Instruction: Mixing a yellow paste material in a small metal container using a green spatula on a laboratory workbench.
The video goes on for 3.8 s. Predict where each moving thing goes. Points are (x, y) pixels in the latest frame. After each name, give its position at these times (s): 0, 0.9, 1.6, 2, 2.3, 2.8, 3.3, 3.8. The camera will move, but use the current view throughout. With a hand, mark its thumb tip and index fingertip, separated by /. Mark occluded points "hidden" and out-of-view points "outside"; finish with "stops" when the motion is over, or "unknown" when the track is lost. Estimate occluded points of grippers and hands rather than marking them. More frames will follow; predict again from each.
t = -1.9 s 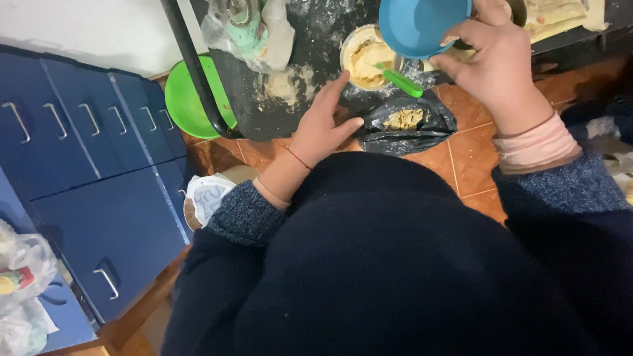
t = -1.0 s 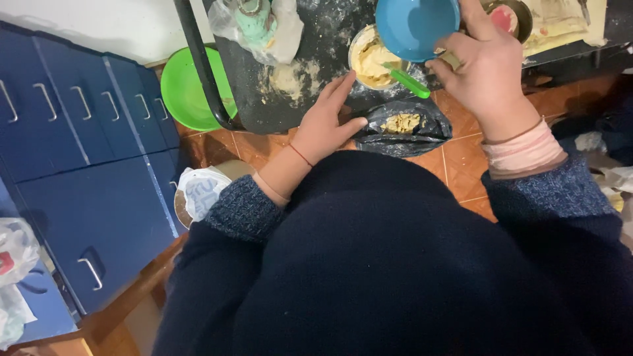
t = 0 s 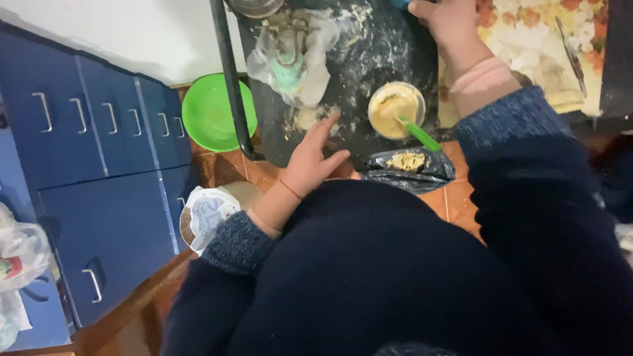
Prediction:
small metal mixing cup: (397, 110) (393, 125) (389, 121) (389, 121) (391, 122) (401, 120) (395, 139) (385, 131)
green spatula: (416, 132) (409, 150) (403, 140) (424, 123) (412, 121) (439, 129) (389, 117) (401, 119)
left hand: (345, 156)/(335, 113) (385, 156)/(381, 88) (385, 147)/(381, 86) (386, 146)/(380, 85) (388, 149)/(384, 86) (385, 139)/(379, 84) (388, 99)/(411, 98) (384, 103)/(406, 87)
right hand: (412, 9)/(422, 6) (403, 157)/(401, 129) (392, 140)/(395, 129) (411, 122)/(414, 116) (396, 117)/(402, 112) (457, 112)/(448, 110) (424, 113)/(413, 97) (437, 125)/(434, 110)

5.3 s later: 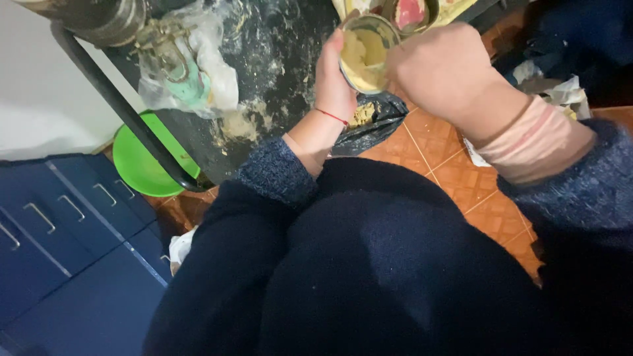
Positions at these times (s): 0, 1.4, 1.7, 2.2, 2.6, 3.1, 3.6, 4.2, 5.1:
green spatula: (382, 67) (398, 57) (402, 43) (385, 72) (390, 56) (396, 37) (381, 67) (399, 65) (402, 42)
left hand: (336, 36)/(355, 22) (327, 33)/(353, 26) (336, 36)/(361, 31) (331, 33)/(354, 29) (334, 34)/(360, 30) (330, 31)/(355, 26) (332, 33)/(356, 28) (334, 32)/(361, 29) (346, 35)/(370, 35)
right hand: (409, 62)/(419, 60) (407, 60)/(424, 60) (406, 55)/(426, 52) (400, 64)/(415, 62) (403, 56)/(415, 54) (405, 47)/(418, 45) (402, 60)/(410, 59) (413, 61)/(424, 61) (412, 53)/(428, 50)

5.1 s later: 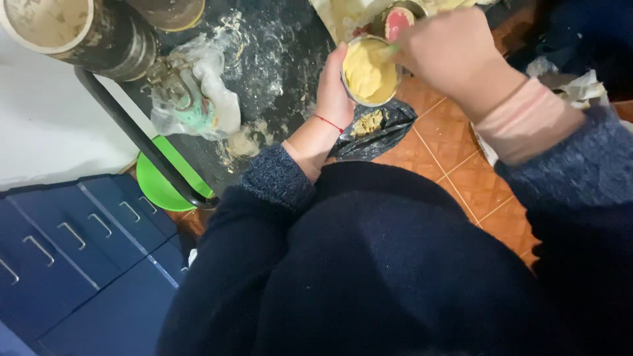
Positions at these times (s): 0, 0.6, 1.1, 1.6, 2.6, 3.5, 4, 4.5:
small metal mixing cup: (371, 70) (374, 75) (365, 72) (372, 69) (358, 62) (370, 87) (362, 68) (359, 75)
green spatula: (391, 51) (384, 57) (389, 80) (388, 52) (420, 66) (403, 46) (403, 39) (408, 76)
left hand: (338, 47)/(362, 45) (342, 49)/(366, 48) (335, 47)/(359, 44) (337, 46)/(362, 44) (323, 40)/(349, 35) (346, 33)/(382, 53) (324, 31)/(358, 32) (323, 27)/(363, 36)
right hand: (401, 62)/(417, 58) (395, 68)/(410, 62) (405, 72)/(416, 73) (395, 65)/(408, 58) (441, 80)/(439, 70) (431, 44)/(425, 37) (414, 58)/(411, 46) (429, 77)/(421, 67)

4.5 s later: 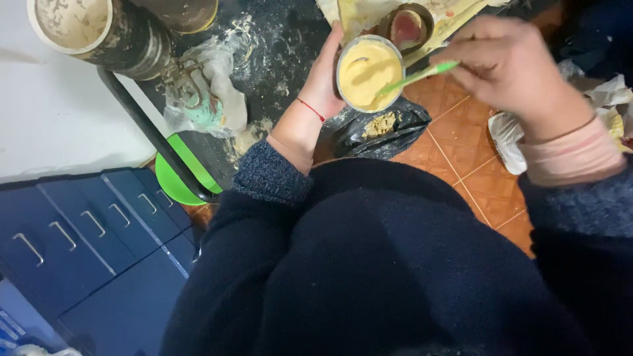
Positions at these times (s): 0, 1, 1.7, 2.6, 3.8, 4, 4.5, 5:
small metal mixing cup: (370, 73) (377, 60) (365, 60) (378, 65) (370, 43) (366, 42) (350, 42) (375, 46)
green spatula: (420, 75) (394, 27) (387, 77) (408, 68) (440, 41) (458, 38) (433, 65) (362, 7)
left hand: (334, 26)/(374, 34) (350, 37)/(362, 28) (332, 46)/(351, 29) (343, 49)/(368, 38) (329, 25)/(363, 15) (327, 21)/(363, 12) (310, 26)/(338, 12) (341, 19)/(362, 5)
right hand: (442, 76)/(434, 66) (419, 27)/(418, 18) (402, 76)/(409, 76) (421, 66)/(431, 65) (465, 45)/(451, 40) (474, 47)/(469, 38) (447, 64)/(451, 73) outside

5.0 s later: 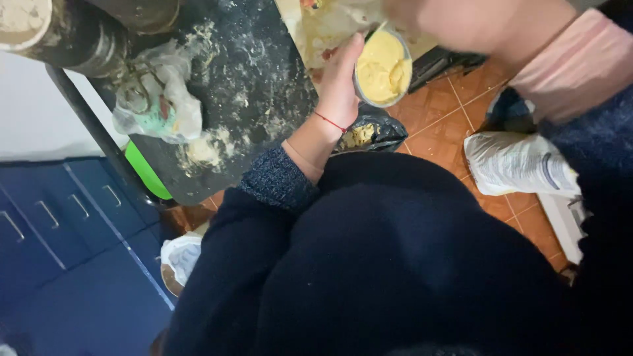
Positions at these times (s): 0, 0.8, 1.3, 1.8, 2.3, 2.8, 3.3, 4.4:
small metal mixing cup: (383, 66) (365, 45) (368, 44) (329, 50) (339, 43) (345, 40) (337, 40) (359, 47)
green spatula: (379, 30) (394, 50) (402, 53) (417, 45) (421, 27) (373, 64) (410, 31) (379, 51)
left hand: (354, 38)/(373, 27) (337, 40)/(340, 21) (326, 49)/(347, 31) (288, 59)/(315, 37) (303, 41)/(325, 26) (313, 31)/(320, 12) (296, 41)/(324, 24) (327, 33)/(340, 12)
right hand: (404, 26)/(392, 12) (405, 56)/(421, 45) (415, 55)/(422, 68) (428, 49)/(433, 43) (437, 37)/(433, 23) (385, 66)/(394, 66) (422, 36)/(418, 42) (401, 44)/(391, 32)

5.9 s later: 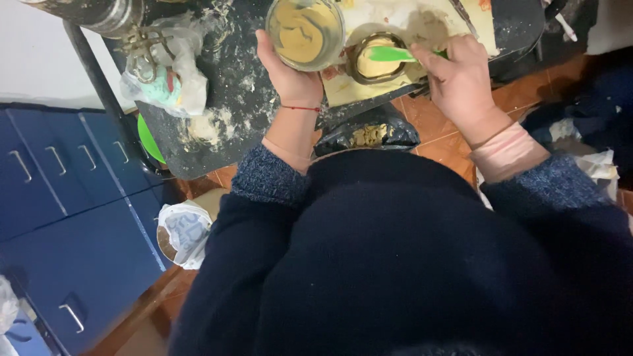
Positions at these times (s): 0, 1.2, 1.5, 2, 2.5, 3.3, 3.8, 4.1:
small metal mixing cup: (306, 32) (355, 40) (345, 44) (343, 35) (347, 37) outside outside (328, 2)
green spatula: (412, 55) (388, 41) (417, 52) (415, 57) outside outside (331, 28) (329, 32)
left hand: (259, 37)/(284, 10) (317, 23)/(335, 7) (312, 24)/(335, 15) (311, 13)/outside (333, 9)/outside outside outside outside
right hand: (431, 61)/(417, 50) (414, 56)/(401, 40) (439, 59)/(424, 52) (427, 60)/(428, 70) outside (378, 6)/outside (370, 44)/(350, 12) (366, 53)/(352, 22)

